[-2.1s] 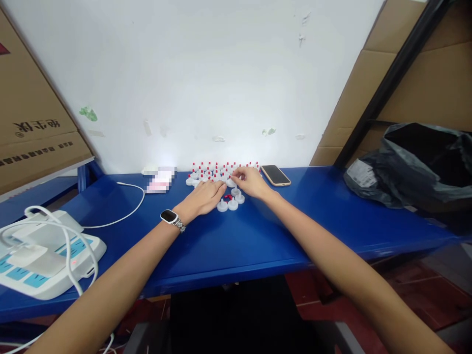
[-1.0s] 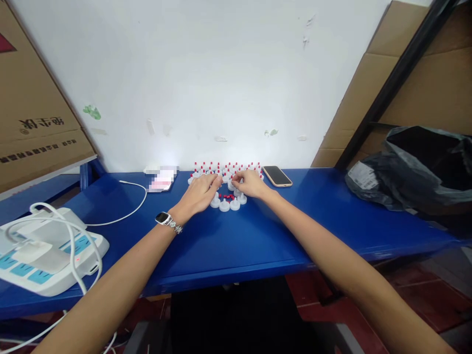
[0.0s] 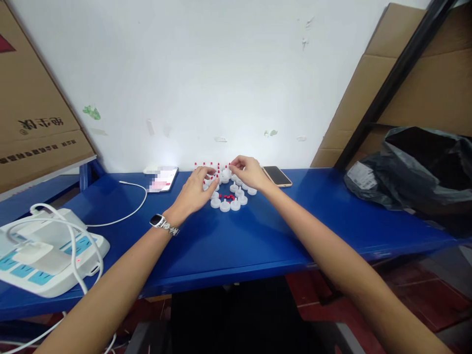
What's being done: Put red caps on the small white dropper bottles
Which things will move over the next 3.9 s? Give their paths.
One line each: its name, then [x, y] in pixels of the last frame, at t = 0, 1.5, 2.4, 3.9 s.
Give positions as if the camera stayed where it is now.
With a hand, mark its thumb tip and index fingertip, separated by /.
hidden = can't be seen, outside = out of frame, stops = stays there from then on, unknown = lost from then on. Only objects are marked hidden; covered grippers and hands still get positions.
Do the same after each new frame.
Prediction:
left hand: [219, 180]/[217, 174] [231, 179]/[225, 171] [229, 180]/[226, 175] [231, 182]/[227, 169]
right hand: [230, 168]/[230, 170] [227, 165]/[232, 180] stops

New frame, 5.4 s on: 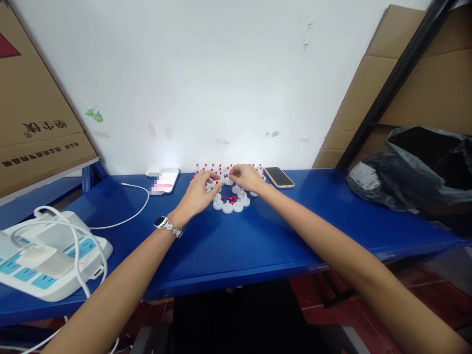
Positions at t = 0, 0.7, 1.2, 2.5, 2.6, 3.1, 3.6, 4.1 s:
small white dropper bottle top: hidden [227, 175] [226, 176] [213, 178] [212, 177] [219, 182] stops
left hand: [222, 183]/[222, 181] [222, 183]/[222, 185] [222, 183]/[222, 178] [211, 165]/[216, 189] [212, 166]/[213, 186] [225, 184]/[219, 181] stops
right hand: [231, 177]/[230, 178] [227, 174]/[229, 171] [228, 169]/[229, 171] [236, 160]/[240, 179] [233, 166]/[241, 181] [231, 174]/[232, 177] [227, 179]/[227, 176] [223, 175]/[221, 178]

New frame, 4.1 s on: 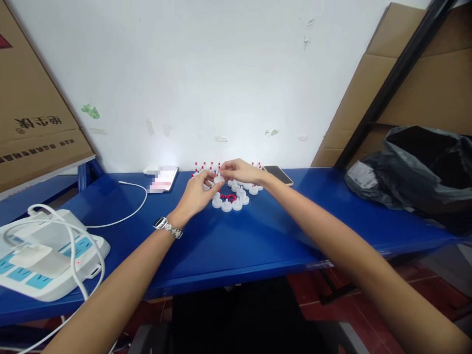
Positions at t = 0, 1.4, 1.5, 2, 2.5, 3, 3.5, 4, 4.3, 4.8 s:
small white dropper bottle top: [218, 180] [229, 175] hidden hidden hidden hidden hidden hidden hidden hidden
small white dropper bottle top: hidden hidden [227, 170] [222, 176] [225, 177] [225, 175] [224, 175] [224, 175] [206, 172] [220, 179]
left hand: [224, 182]/[219, 180] [219, 182]/[217, 186] [219, 182]/[217, 183] [226, 181]/[224, 171] [225, 172]/[224, 184] [230, 180]/[225, 178] [230, 180]/[225, 180] [232, 181]/[227, 178] [207, 161]/[209, 179] [227, 183]/[222, 180]
right hand: [222, 173]/[220, 177] [229, 168]/[230, 169] [228, 164]/[229, 166] [226, 174]/[230, 185] [227, 166]/[230, 184] [229, 166]/[233, 184] [228, 165]/[234, 184] [228, 166]/[234, 183] [237, 162]/[242, 178] [227, 175]/[227, 177]

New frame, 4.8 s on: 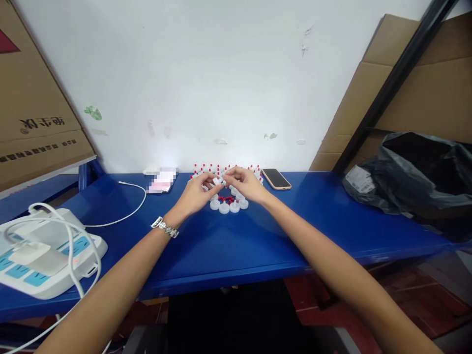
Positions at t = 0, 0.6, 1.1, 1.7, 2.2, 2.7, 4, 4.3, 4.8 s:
small white dropper bottle top: [218, 181] [226, 175] hidden hidden hidden hidden hidden hidden hidden
small white dropper bottle top: hidden hidden [226, 176] [224, 166] [224, 179] [221, 179] [219, 179] [221, 180] [222, 177]
left hand: [225, 185]/[220, 182] [217, 184]/[215, 186] [218, 185]/[216, 189] [217, 183]/[215, 179] [227, 186]/[224, 173] [217, 174]/[221, 193] [219, 171]/[220, 194] [225, 189]/[226, 173] [226, 182]/[223, 176]
right hand: [225, 177]/[225, 179] [229, 170]/[227, 170] [228, 171]/[227, 172] [226, 160]/[226, 162] [227, 171]/[232, 184] [224, 170]/[230, 187] [223, 172]/[228, 188] [226, 168]/[231, 186] [226, 169]/[231, 186]

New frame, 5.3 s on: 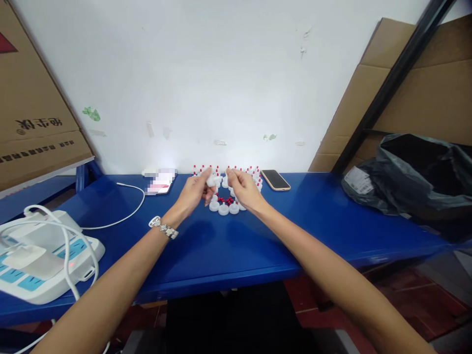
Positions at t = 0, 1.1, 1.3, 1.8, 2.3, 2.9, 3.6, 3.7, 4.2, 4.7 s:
small white dropper bottle top: [212, 181] [227, 171] [224, 173] hidden hidden hidden hidden hidden hidden hidden
small white dropper bottle top: hidden hidden hidden [222, 175] [216, 171] [221, 179] [219, 183] stops
left hand: [211, 167]/[213, 191] [218, 183]/[214, 187] [216, 184]/[212, 189] [208, 182]/[208, 188] [209, 181]/[208, 181] [224, 186]/[222, 173] [217, 177]/[218, 194] [211, 174]/[217, 197] [215, 174]/[218, 197] [218, 172]/[218, 197]
right hand: [228, 168]/[233, 184] [227, 164]/[225, 165] [226, 168]/[224, 168] [219, 169]/[221, 169] [219, 164]/[221, 167] [226, 172]/[229, 186] stops

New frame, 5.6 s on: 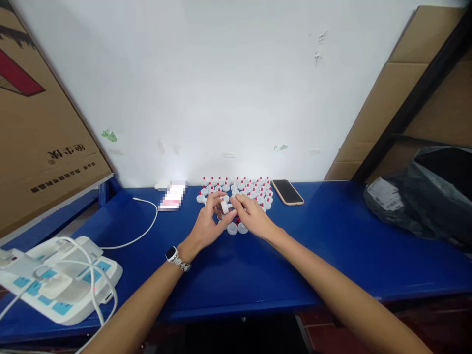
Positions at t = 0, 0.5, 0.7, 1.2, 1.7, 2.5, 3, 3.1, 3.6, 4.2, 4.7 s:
small white dropper bottle top: [226, 206] [230, 209] [229, 216] [233, 215] [230, 212] [225, 212] [231, 208] [234, 208] [233, 209] [233, 209] hidden
small white dropper bottle top: hidden hidden hidden hidden hidden hidden hidden hidden [225, 196] [226, 206] [229, 208]
left hand: [233, 211]/[229, 198] [234, 211]/[232, 205] [228, 200]/[224, 223] [236, 218]/[236, 203] [233, 207]/[230, 218] [231, 212]/[228, 203] [224, 207]/[223, 206] [225, 208]/[223, 209] [220, 207]/[220, 208] [229, 212]/[227, 200] [233, 217]/[231, 197]
right hand: [232, 199]/[239, 211] [236, 199]/[241, 212] [234, 203]/[240, 215] [239, 201]/[242, 215] [236, 204]/[240, 217] [235, 205]/[232, 204] [234, 201]/[235, 202] [235, 201]/[236, 202] [223, 194]/[225, 193] [230, 200]/[233, 202] [232, 198]/[238, 214]

